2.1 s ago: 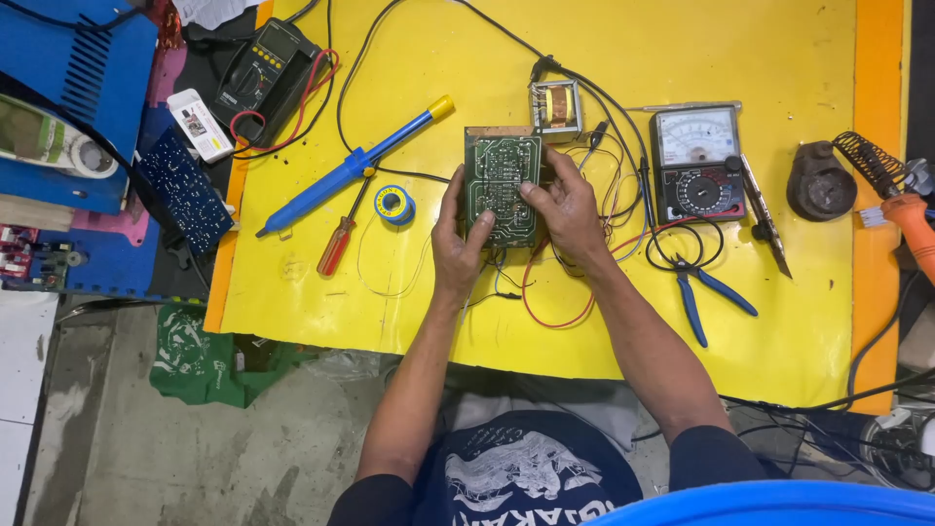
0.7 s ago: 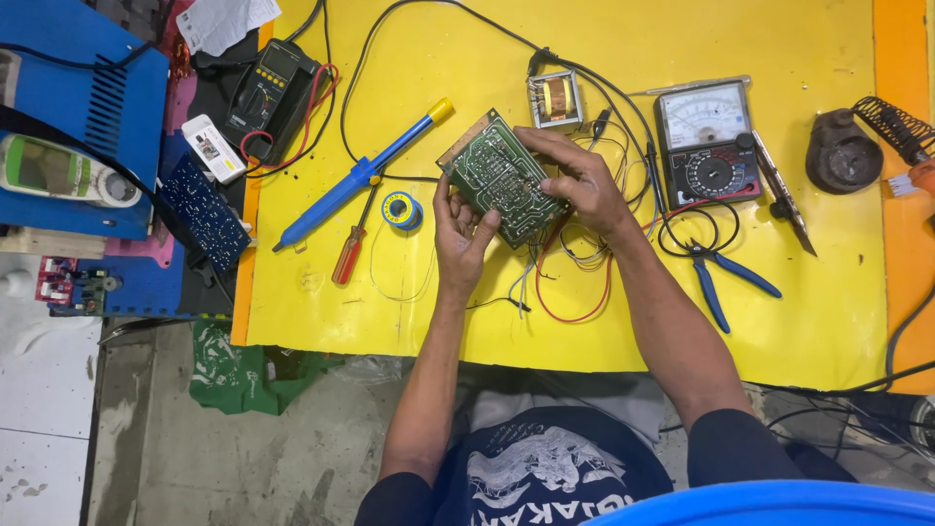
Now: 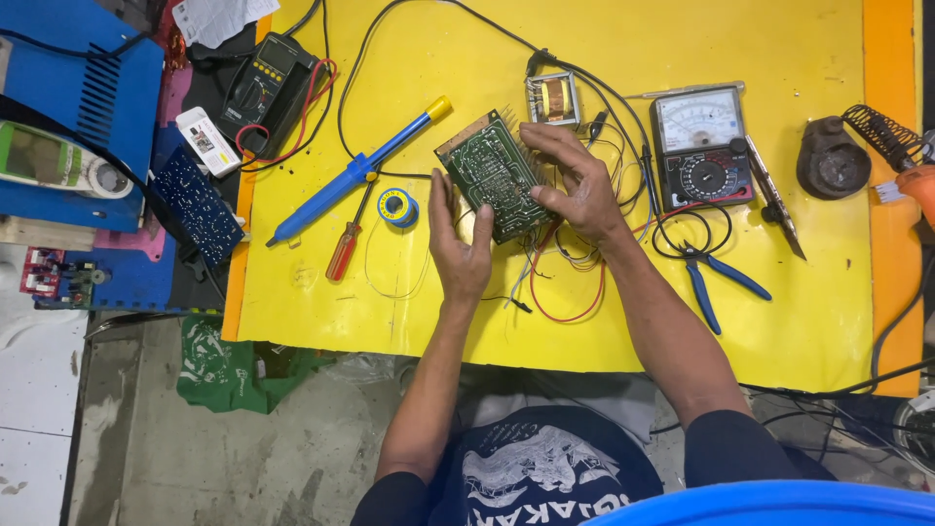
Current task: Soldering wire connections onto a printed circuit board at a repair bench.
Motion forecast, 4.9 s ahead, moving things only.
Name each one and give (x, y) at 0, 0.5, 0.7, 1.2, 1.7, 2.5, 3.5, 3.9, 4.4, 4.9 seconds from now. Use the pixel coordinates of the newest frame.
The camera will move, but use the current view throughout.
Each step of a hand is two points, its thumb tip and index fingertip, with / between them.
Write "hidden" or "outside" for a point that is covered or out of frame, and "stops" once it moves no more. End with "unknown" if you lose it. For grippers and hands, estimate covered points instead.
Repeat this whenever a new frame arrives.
green printed circuit board: (497, 178) (496, 182) (493, 181) (494, 181) (496, 175) (478, 157) (473, 140) (468, 147) stops
bunch of thin coloured wires: (584, 238) (584, 238) (584, 238) (584, 238) (584, 238) (584, 238) (551, 219) (554, 214) stops
left hand: (484, 211)/(435, 175) outside outside outside (448, 226)/(424, 192) (476, 177)/(458, 175) (468, 152)/(462, 172) (461, 162)/(443, 183) (475, 204)/(453, 178) (533, 180)/(536, 173)
right hand: (530, 194)/(522, 134) (535, 194)/(523, 141) (533, 195)/(522, 142) (535, 192)/(524, 141) (533, 193)/(525, 136) (536, 175)/(520, 137) (505, 205)/(508, 204) (530, 180)/(528, 194) (537, 181)/(533, 205) (543, 194)/(539, 201)

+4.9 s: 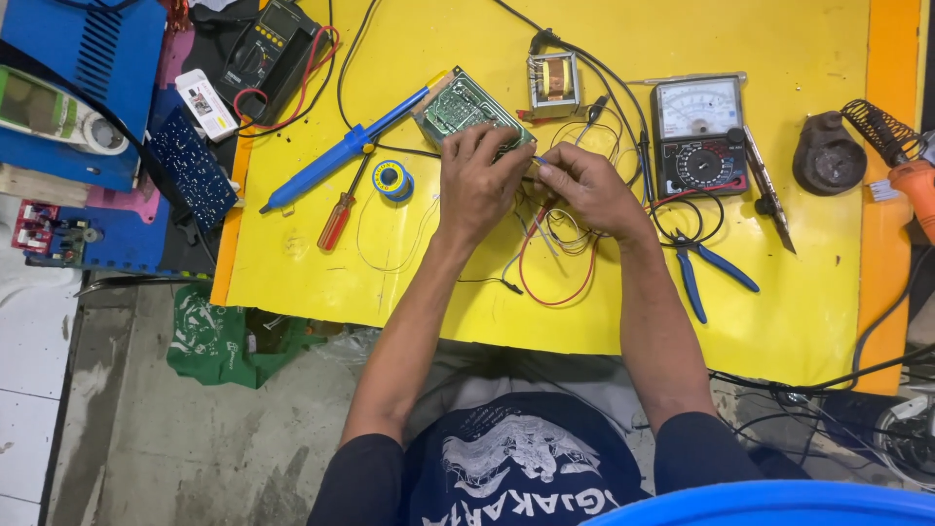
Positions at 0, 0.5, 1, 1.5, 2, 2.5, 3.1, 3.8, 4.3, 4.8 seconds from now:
blue-handled cutting pliers: (698, 267) (698, 267) (698, 267) (698, 267) (698, 267) (698, 267) (700, 265) (603, 172) (591, 151) (571, 194)
bunch of thin coloured wires: (551, 190) (552, 174) (555, 165) (556, 164) (556, 165) (560, 164) (573, 176) (567, 179) (557, 172) (555, 172)
left hand: (530, 155)/(534, 148) (535, 146)/(537, 143) (540, 134)/(536, 131) (542, 141)/(532, 144) (538, 135)/(537, 140) (535, 140)/(535, 141) (530, 150)/(533, 148) (560, 160)/(545, 158) (552, 146)/(564, 135) (545, 161)/(551, 152)
right hand: (539, 170)/(535, 178) (550, 146)/(546, 148) (560, 135)/(555, 132) (557, 130)/(557, 130) (566, 124)/(562, 129) (538, 168)/(537, 167) (676, 282)/(720, 250) (571, 181)/(585, 164) (565, 141)/(570, 126) (555, 188)/(554, 143)

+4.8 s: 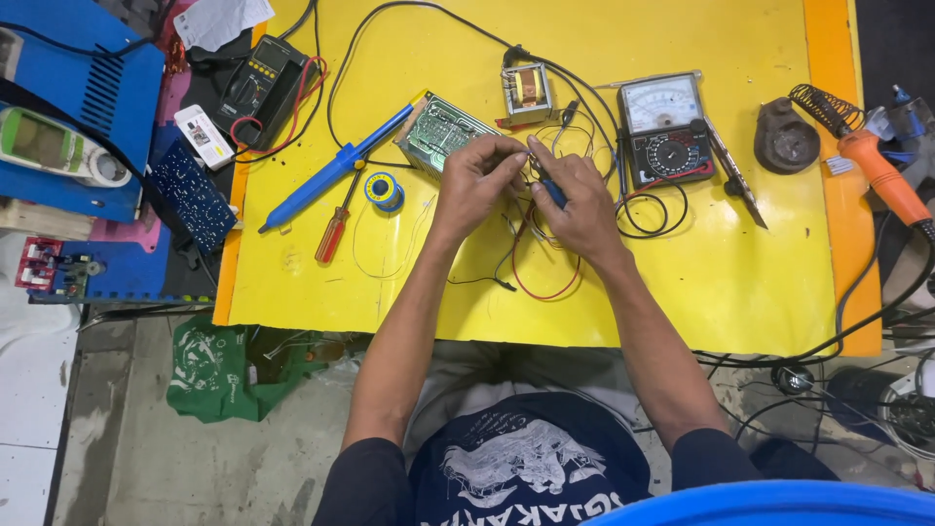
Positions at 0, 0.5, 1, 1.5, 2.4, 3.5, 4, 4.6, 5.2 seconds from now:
blue-handled cutting pliers: (552, 188) (550, 184) (551, 175) (569, 161) (561, 184) (564, 175) (569, 151) (553, 176) (551, 172)
left hand: (524, 157)/(528, 148) (526, 159)/(528, 153) (524, 156)/(531, 155) (539, 153)/(538, 145) (540, 160)/(526, 173) (529, 152)/(532, 152) (526, 151)/(533, 141) stops
right hand: (536, 182)/(531, 141) (536, 179)/(530, 139) (545, 167)/(532, 131) (559, 162)/(535, 132) (553, 195)/(544, 160) (548, 171)/(546, 138) (548, 143)/(542, 141) (541, 167)/(537, 129) (549, 160)/(537, 127)

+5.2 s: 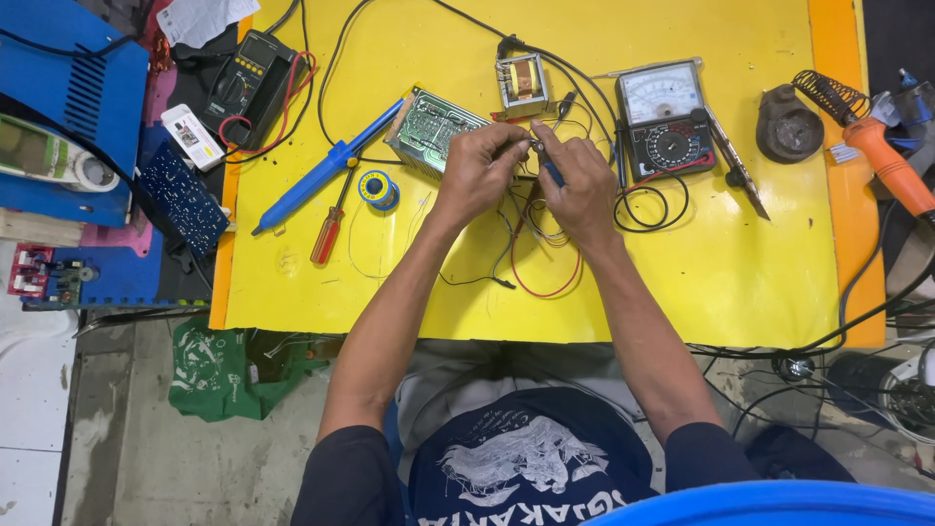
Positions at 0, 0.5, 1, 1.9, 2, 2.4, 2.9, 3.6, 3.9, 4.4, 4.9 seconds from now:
blue-handled cutting pliers: (551, 168) (555, 163) (565, 176) (579, 152) (573, 147) (595, 139) (565, 157) (541, 182) (540, 178) (538, 176) (540, 153)
bunch of thin coloured wires: (530, 158) (533, 168) (541, 174) (542, 167) (541, 166) (543, 166) (525, 162) (528, 154) stops
left hand: (522, 142)/(533, 139) (526, 144)/(534, 138) (538, 159)/(521, 168) (534, 152)/(527, 151) (532, 152)/(529, 147) (525, 150)/(528, 139) (514, 156)/(521, 149) (516, 141)/(519, 140) stops
right hand: (549, 156)/(536, 122) (545, 158)/(531, 130) (557, 187)/(541, 163) (552, 155)/(550, 137) (541, 145)/(543, 123) (569, 135)/(571, 121) (529, 159)/(540, 143) (530, 180)/(532, 147) (530, 172)/(534, 135) (535, 170)/(534, 136) (549, 143)/(533, 110)

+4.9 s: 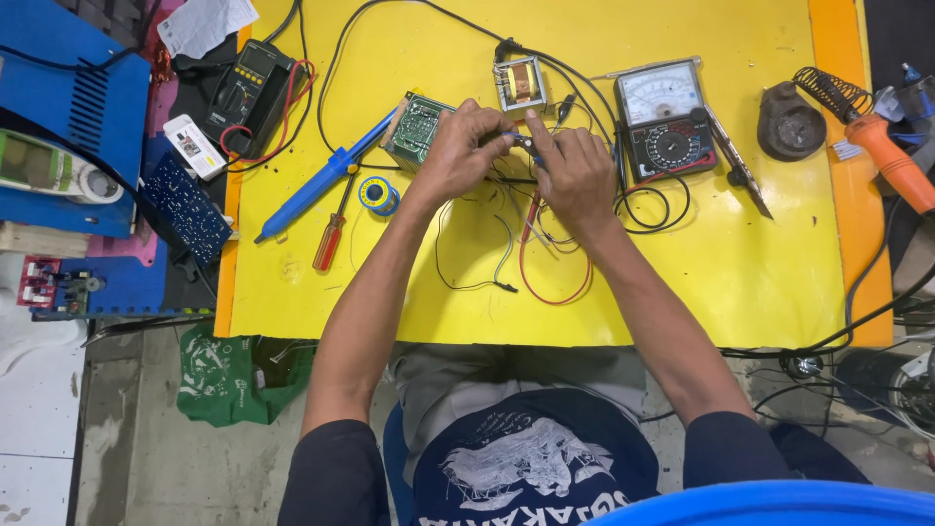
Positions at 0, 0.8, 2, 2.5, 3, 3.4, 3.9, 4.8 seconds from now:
blue-handled cutting pliers: (538, 156) (555, 165) (541, 194) (546, 175) (545, 171) (556, 173) (543, 190) (546, 169)
bunch of thin coloured wires: (519, 153) (534, 173) (526, 180) (527, 173) (525, 172) (533, 179) (526, 178) (511, 178)
left hand: (512, 141)/(515, 143) (525, 152)/(520, 152) (526, 175)/(520, 174) (527, 164)/(528, 165) (529, 162)/(532, 161) (528, 163)/(521, 166) (526, 168)/(509, 180) (501, 168)/(507, 162)
right hand: (546, 146)/(529, 114) (547, 168)/(530, 149) (544, 191)/(540, 163) (558, 164)/(534, 130) (560, 160)/(534, 131) (548, 174)/(529, 151) (541, 189)/(533, 160) (517, 179)/(528, 165)

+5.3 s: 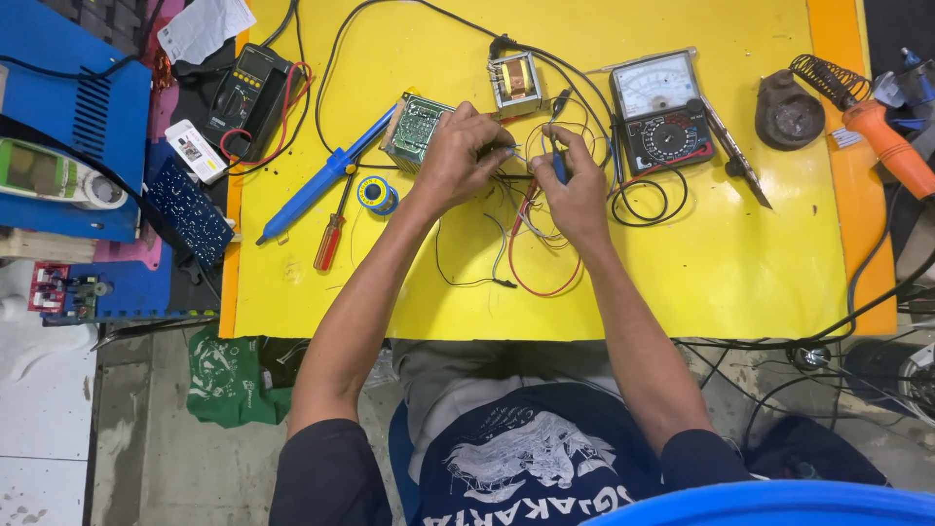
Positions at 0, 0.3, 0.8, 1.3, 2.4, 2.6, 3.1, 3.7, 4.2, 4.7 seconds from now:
blue-handled cutting pliers: (560, 162) (539, 182) (530, 183) (530, 182) (530, 168) (529, 167) (529, 166) (546, 173) (545, 173) (541, 166)
left hand: (511, 148)/(511, 147) (512, 147)/(512, 147) (510, 153)/(513, 149) (512, 152)/(514, 149) (510, 154)/(512, 154) (510, 155)/(512, 154) (511, 154)/(514, 154) (522, 167)/(513, 156) (512, 158)/(513, 157) (510, 158)/(516, 157)
right hand: (539, 160)/(545, 131) (527, 180)/(527, 145) (518, 176)/(518, 140) (519, 175)/(516, 139) (539, 160)/(517, 132) (538, 163)/(517, 134) (537, 165)/(517, 136) (541, 177)/(526, 156) (535, 171)/(518, 145) (533, 163)/(517, 130)

